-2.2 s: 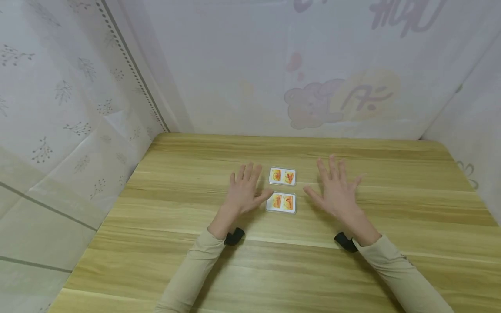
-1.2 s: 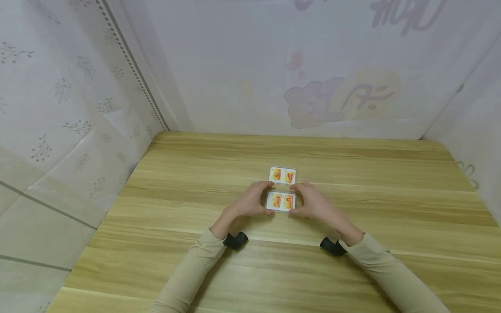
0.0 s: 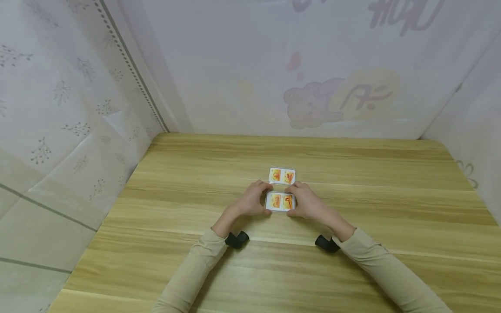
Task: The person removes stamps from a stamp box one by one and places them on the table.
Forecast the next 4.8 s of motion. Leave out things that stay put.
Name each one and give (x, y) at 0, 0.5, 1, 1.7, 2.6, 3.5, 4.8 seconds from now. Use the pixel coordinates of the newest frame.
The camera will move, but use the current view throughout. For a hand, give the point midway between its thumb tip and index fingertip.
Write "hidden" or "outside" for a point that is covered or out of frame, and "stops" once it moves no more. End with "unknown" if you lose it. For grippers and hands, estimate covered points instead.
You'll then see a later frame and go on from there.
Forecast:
clear plastic box lid: (281, 202) (281, 202) (281, 202) (284, 201) (295, 199) (313, 199) (334, 201)
right hand: (280, 205) (280, 205) (280, 205) (286, 202) (300, 202) (315, 201) (334, 204)

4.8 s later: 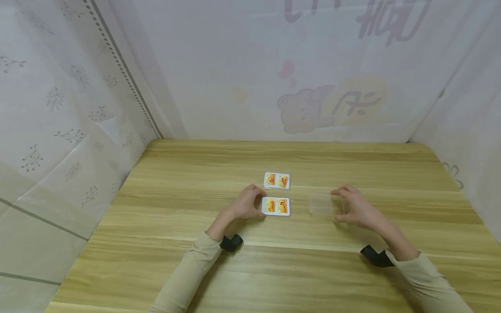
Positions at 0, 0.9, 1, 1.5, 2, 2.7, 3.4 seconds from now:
clear plastic box lid: (327, 203) (342, 206) (344, 206) (346, 208) stops
right hand: (328, 206) (343, 209) (344, 210) stops

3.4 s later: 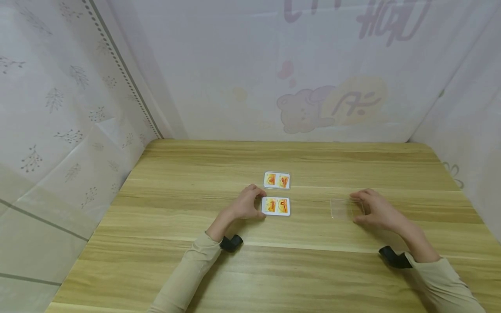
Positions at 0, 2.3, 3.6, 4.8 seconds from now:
right hand: (348, 209) (304, 196) (286, 198) (279, 203)

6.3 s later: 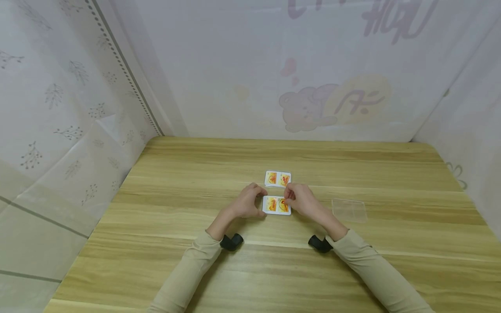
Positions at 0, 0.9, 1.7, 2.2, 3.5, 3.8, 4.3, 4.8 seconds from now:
yellow and orange stamp: (283, 205) (284, 205) (287, 206) (292, 204) (306, 203) (308, 203) (314, 204) (318, 206)
right hand: (280, 201) (280, 201) (283, 200) (289, 198) (303, 197) (305, 197) (312, 199) (314, 199)

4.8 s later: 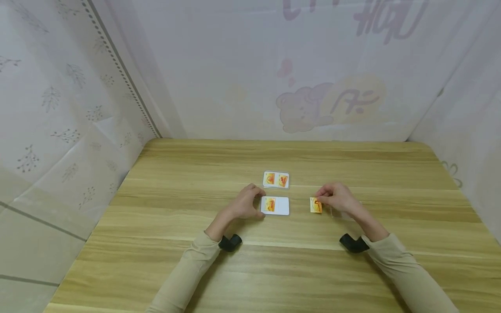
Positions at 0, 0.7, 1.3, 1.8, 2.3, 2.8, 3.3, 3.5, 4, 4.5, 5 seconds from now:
right hand: (312, 199) (312, 202) (313, 202) (308, 200) (297, 196) (289, 196) (279, 198) (275, 198) (268, 201) (266, 203) (265, 204)

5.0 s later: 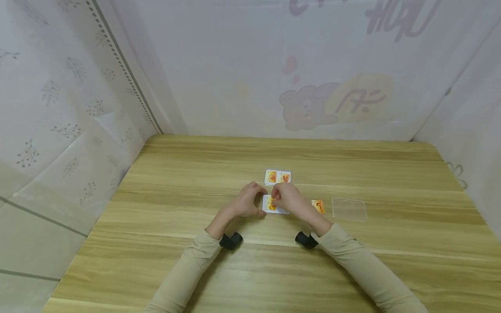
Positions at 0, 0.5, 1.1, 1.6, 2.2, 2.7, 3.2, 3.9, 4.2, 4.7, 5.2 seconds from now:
yellow and orange stamp: (272, 203) (273, 204) (272, 203) (273, 203) (277, 202) (283, 202) (290, 202) (299, 204) stops
right hand: (266, 203) (266, 202) (267, 202) (270, 198) (275, 197) (280, 197) (287, 197) (296, 199) stops

